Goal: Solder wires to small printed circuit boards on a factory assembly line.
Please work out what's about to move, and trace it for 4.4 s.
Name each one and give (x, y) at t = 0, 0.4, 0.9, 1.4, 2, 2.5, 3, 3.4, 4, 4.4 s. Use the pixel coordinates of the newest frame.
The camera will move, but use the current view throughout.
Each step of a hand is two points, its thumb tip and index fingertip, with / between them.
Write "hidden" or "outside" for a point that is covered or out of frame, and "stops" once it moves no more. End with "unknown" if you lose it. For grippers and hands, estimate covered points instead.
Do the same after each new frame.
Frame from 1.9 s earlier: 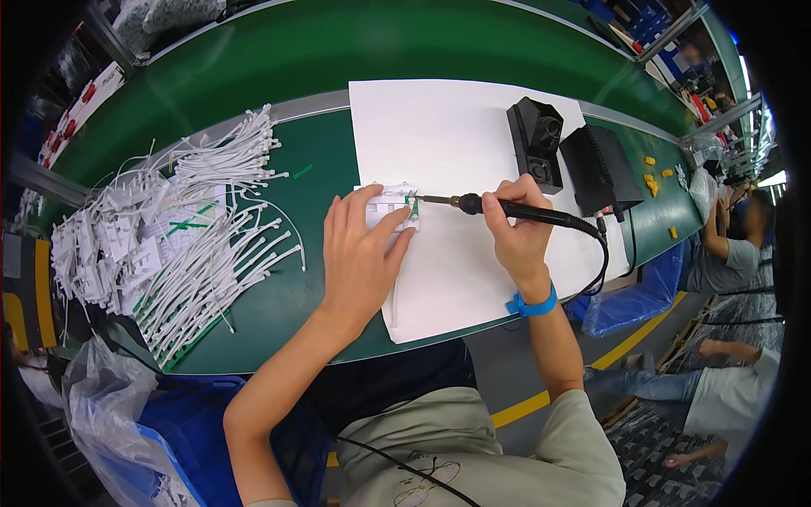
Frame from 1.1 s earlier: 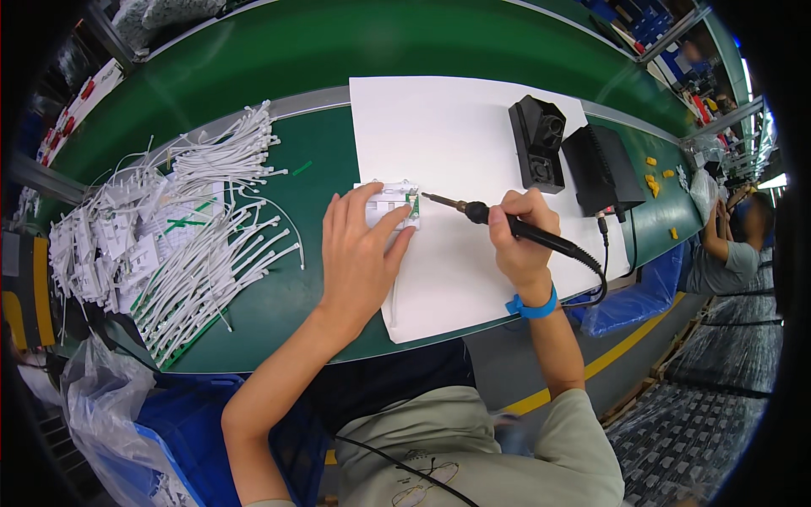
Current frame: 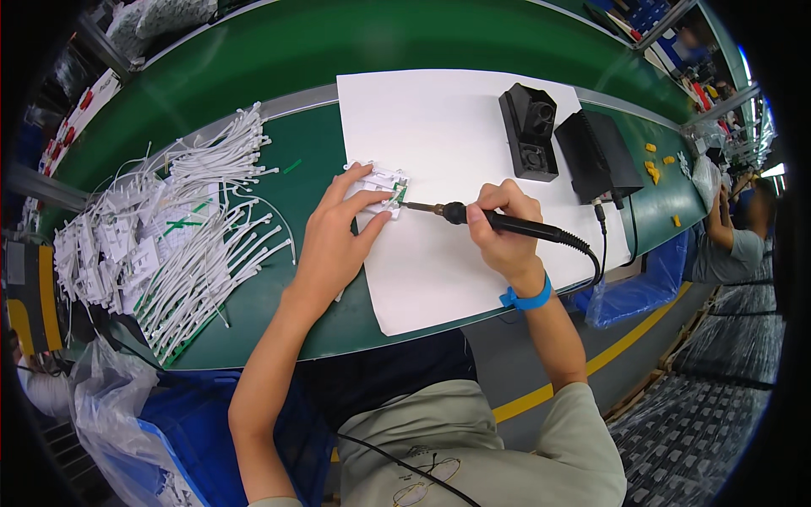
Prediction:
black soldering iron: (479, 218) (477, 219) (487, 218) (512, 200) (535, 188) (552, 183) (492, 167) (470, 192) (465, 188) (459, 192)
white plastic housing with small circuit board: (380, 190) (380, 190) (382, 189) (386, 190) (358, 171) (385, 180) (396, 186) (400, 194) (401, 194) (394, 193)
left hand: (384, 215)/(386, 197) (385, 215)/(386, 199) (384, 215)/(386, 197) (379, 221)/(364, 174) (354, 202)/(332, 167) (390, 204)/(363, 171) (405, 220)/(367, 186) (417, 227)/(371, 213) (419, 227)/(373, 214) unknown
right hand: (463, 207)/(484, 212) (461, 208)/(483, 213) (477, 205)/(497, 213) (502, 187)/(519, 196) (533, 173)/(540, 188) (551, 169)/(556, 180) (479, 160)/(498, 166) (454, 179)/(478, 191) (448, 176)/(469, 186) (445, 179)/(465, 188)

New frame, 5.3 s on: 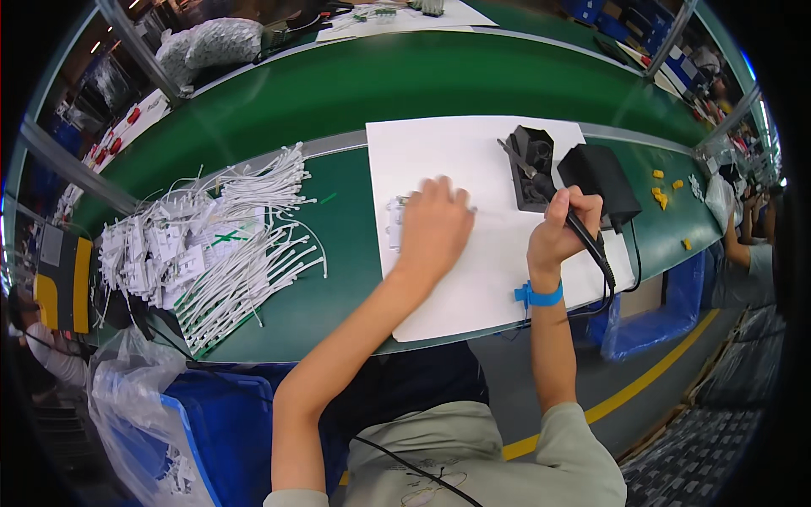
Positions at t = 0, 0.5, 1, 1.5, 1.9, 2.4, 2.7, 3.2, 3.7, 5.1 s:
black soldering iron: (559, 200) (560, 206) (550, 204) (532, 204) (473, 220) (458, 220) (455, 221) (446, 232) (499, 221) (562, 161)
white plastic housing with small circuit board: (399, 222) (397, 228) (411, 238) (418, 240) (427, 227) stops
left hand: (457, 214)/(452, 209) (364, 228)/(365, 220) (381, 261)/(394, 236) (391, 282)/(405, 248) (411, 272)/(414, 236) (410, 275)/(419, 237) stops
right hand: (559, 185)/(564, 202) (558, 189)/(563, 204) (549, 187)/(556, 201) (534, 189)/(543, 202) (472, 208)/(491, 216) (460, 207)/(477, 215) (458, 207)/(475, 215) (450, 220)/(467, 228) (514, 206)/(529, 220) (542, 176)/(551, 177)

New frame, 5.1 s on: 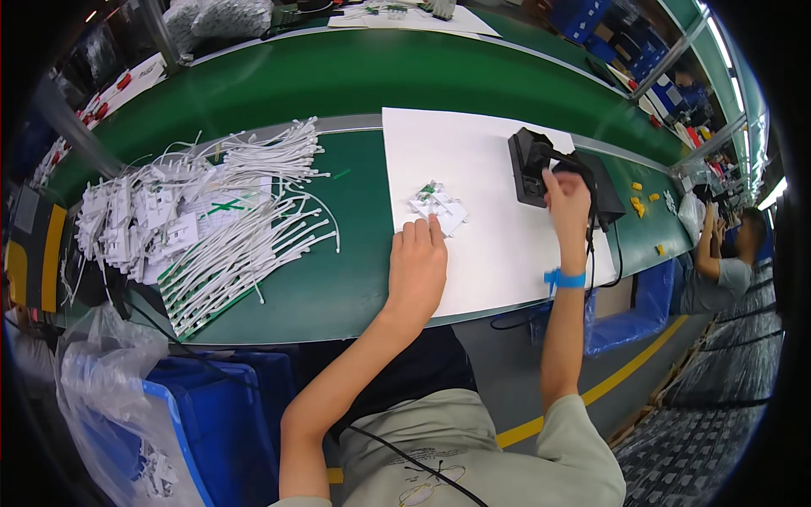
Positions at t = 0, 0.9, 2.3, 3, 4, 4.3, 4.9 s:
black soldering iron: (566, 162) (551, 155) stops
white plastic housing with small circuit board: (438, 208) (400, 178) (425, 159) (419, 156) (421, 136) (425, 145) (424, 159)
left hand: (423, 255)/(431, 219) (408, 195)/(410, 183) (157, 154)/(143, 156) (141, 419)/(136, 426) (189, 441)/(185, 438) (183, 452)/(180, 447) (184, 454)/(173, 446)
right hand: (542, 175)/(548, 177) (400, 218)/(425, 166) (418, 180)/(441, 150) (420, 181)/(436, 150) (422, 150)/(434, 126) (424, 156)/(438, 140) (420, 168)/(437, 153)

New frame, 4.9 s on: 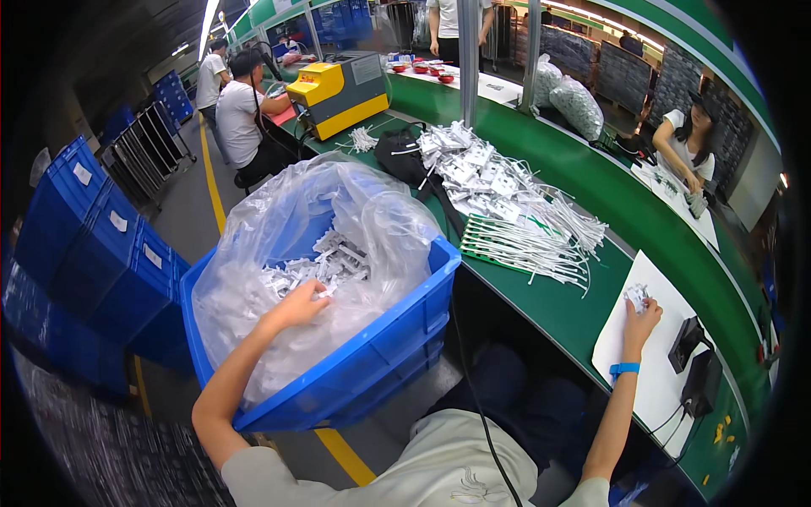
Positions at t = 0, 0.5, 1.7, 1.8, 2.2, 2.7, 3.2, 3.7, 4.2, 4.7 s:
white plastic housing with small circuit board: (637, 298) (634, 299) (640, 285) (638, 284) (621, 298) (543, 243) (518, 220) hidden hidden hidden
green circuit board panel with white wires: (517, 247) (517, 247) (517, 247) (517, 247) (517, 247) (517, 247) (517, 247) (517, 247) (532, 247) (571, 207)
small white plastic part: (322, 293) (323, 289) (302, 257) (315, 280) hidden hidden hidden hidden hidden hidden
left hand: (328, 300)/(321, 290) (329, 293)/(322, 285) (314, 254)/(309, 252) (324, 279)/(308, 265) (314, 290)/(302, 285) (315, 300)/(318, 288) (320, 287)/(304, 268) (388, 215)/(379, 175) (492, 249)/(471, 203) (535, 161)/(548, 183)
right hand: (632, 302)/(645, 300) (628, 303)/(643, 301) (636, 297)/(645, 292) (632, 296)/(642, 291) (617, 303)/(629, 299) (546, 250)/(557, 237) (509, 226)/(522, 215) (507, 237)/(516, 234) (527, 229)/(535, 227) (575, 212)/(575, 213)

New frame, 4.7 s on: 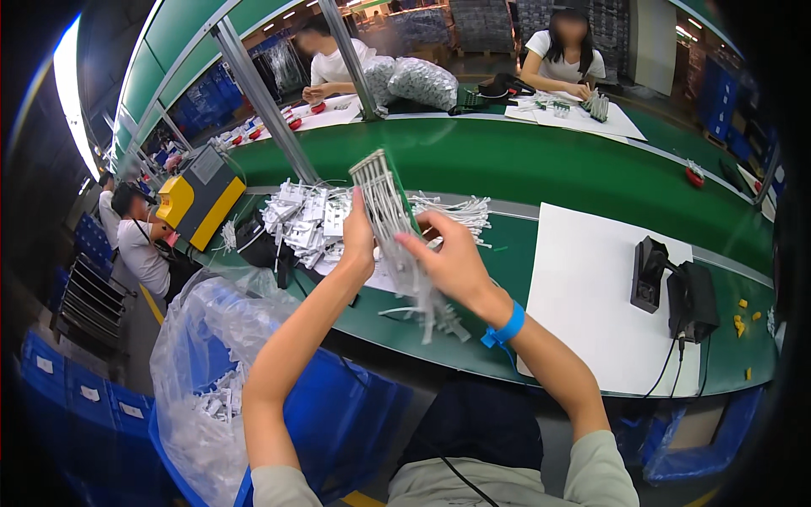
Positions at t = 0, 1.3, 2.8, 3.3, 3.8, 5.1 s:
green circuit board panel with white wires: (395, 231) (417, 198) (317, 194) (323, 198) (306, 196) (302, 198)
short white wire: (402, 311) (402, 311) (519, 246) (483, 250) hidden hidden
bundle of loose white wires: (459, 213) (459, 213) (459, 213) (459, 213) (459, 213) (436, 214)
left hand: (355, 189)/(386, 200) (373, 158)/(402, 168) (336, 148)/(331, 164) (323, 147)/(324, 169) (299, 146)/(305, 168) (291, 153)/(299, 172)
right hand: (407, 230)/(415, 226) (464, 186)/(470, 201) (558, 266)/(553, 258) (498, 272)/(502, 268) (460, 238)/(465, 237) (447, 237)/(467, 209)

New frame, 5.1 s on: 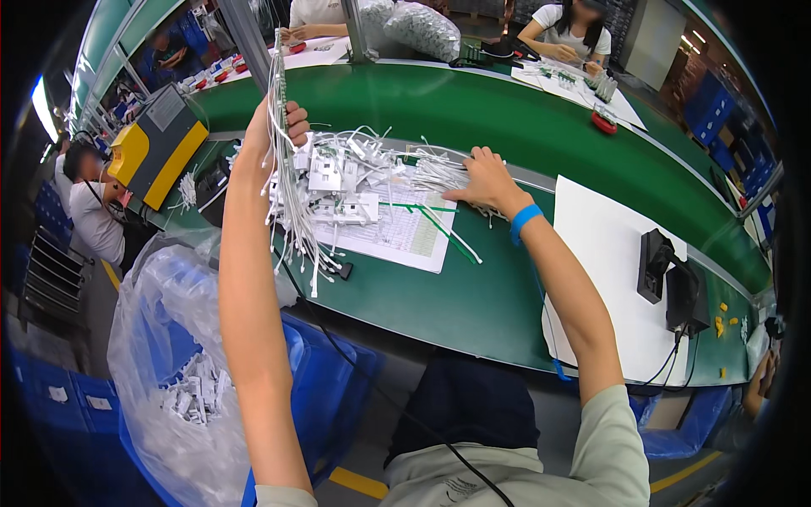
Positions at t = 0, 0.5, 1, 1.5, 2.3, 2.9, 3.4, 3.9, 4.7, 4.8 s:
green circuit board panel with white wires: (283, 142) (279, 145) (304, 147) (337, 147) (379, 214) (394, 212) (451, 251) (457, 255) stops
bundle of loose white wires: (444, 172) (459, 163) (492, 181) stops
left hand: (275, 85)/(283, 109) (272, 89)/(279, 112) (309, 87)/(320, 95) (350, 87)/(351, 100) (367, 158)/(349, 173) (398, 158)/(386, 176) (487, 214)/(458, 207) (205, 286)/(194, 288) (203, 383)/(203, 379) (201, 382)/(199, 376)
right hand: (449, 199)/(472, 170) (469, 180)/(482, 166) (512, 162)/(507, 153) (517, 144)/(526, 130) (585, 160)/(573, 162) (577, 173)/(567, 177) (576, 174)/(564, 177) (581, 175)/(559, 168) (574, 179)/(553, 178) (574, 179)/(552, 178)

